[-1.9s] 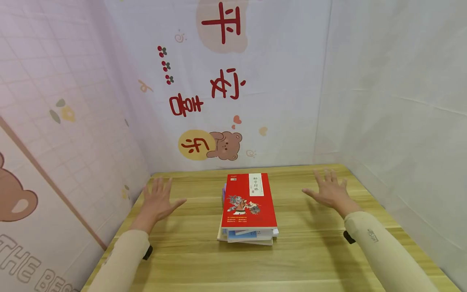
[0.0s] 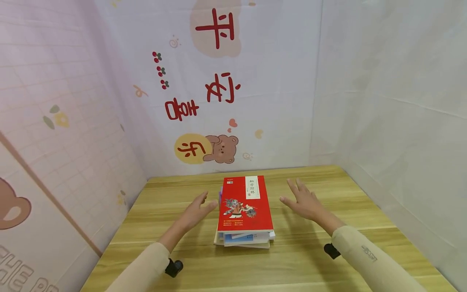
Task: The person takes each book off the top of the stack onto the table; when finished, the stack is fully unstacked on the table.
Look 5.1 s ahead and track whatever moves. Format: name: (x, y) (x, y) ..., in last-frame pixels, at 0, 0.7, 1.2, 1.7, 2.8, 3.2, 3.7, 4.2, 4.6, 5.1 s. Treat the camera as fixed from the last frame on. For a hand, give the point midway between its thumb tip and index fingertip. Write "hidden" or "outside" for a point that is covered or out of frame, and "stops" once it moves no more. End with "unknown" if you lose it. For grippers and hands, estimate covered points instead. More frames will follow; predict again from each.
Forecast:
red book with white title label: (245, 203) (245, 203) (245, 203) (240, 203) (235, 205) (235, 205) (233, 204) (221, 197) (203, 190) (183, 187)
left hand: (211, 198) (220, 213) (225, 216) (219, 214) (211, 219) (211, 219) (207, 218) (196, 213) (178, 207) (160, 202)
right hand: (286, 190) (279, 196) (277, 201) (276, 204) (267, 214) stops

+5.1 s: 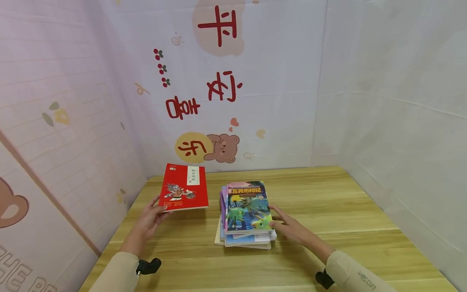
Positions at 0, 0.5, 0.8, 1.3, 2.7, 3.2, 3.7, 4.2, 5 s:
red book with white title label: (184, 187) (174, 189) (170, 192) (168, 192) stops
left hand: (160, 202) (152, 201) (147, 204) (139, 201) (195, 203) (219, 212) (228, 221) (227, 222) (224, 223)

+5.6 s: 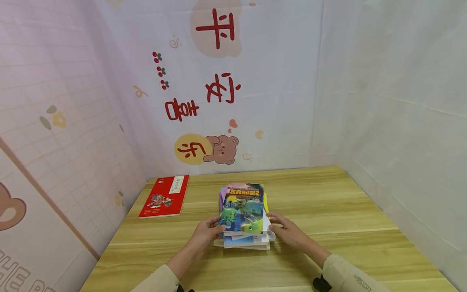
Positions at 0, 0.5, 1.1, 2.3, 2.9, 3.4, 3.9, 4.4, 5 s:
green and blue cartoon adventure book: (242, 208) (239, 208) (221, 203) (198, 186) (204, 189) stops
left hand: (223, 224) (217, 223) (198, 216) (180, 196) (187, 197) (187, 191) (190, 189) (196, 190) (207, 199)

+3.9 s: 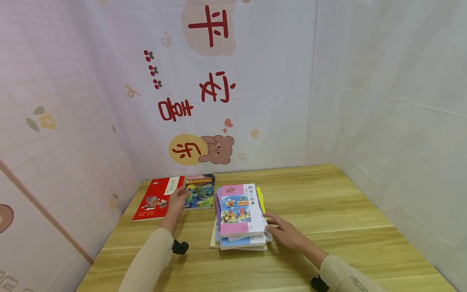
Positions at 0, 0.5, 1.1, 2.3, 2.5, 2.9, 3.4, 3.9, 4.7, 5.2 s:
pink book with balloons and buildings cover: (242, 209) (242, 209) (242, 209) (241, 214) (240, 214) (240, 214) (240, 213) (234, 213) (223, 211) (208, 213)
left hand: (185, 190) (191, 191) (203, 200) (221, 224) (223, 225) (225, 226) (225, 227) (217, 225) (205, 224) (188, 225)

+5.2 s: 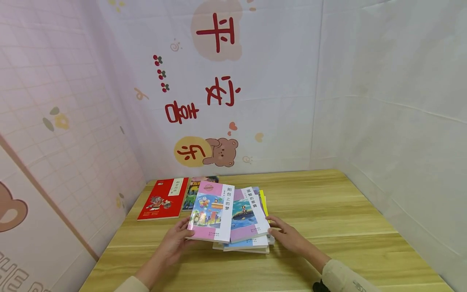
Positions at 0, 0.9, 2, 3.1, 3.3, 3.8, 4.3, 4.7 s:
pink book with balloons and buildings cover: (212, 212) (165, 232) (143, 248) stops
left hand: (191, 225) (141, 249) (122, 258) (169, 226) (178, 223) (200, 221) (216, 224) (223, 227)

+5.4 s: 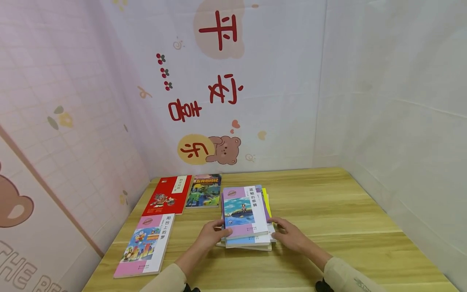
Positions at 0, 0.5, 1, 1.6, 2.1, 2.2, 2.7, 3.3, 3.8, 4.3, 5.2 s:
purple book with whale cover: (244, 211) (244, 212) (241, 211) (232, 211) (225, 210) (222, 210) (211, 209) (195, 216) (195, 235) stops
left hand: (229, 228) (228, 228) (224, 227) (214, 226) (205, 225) (203, 224) (191, 225) (173, 231) (173, 248) (175, 249) (182, 232)

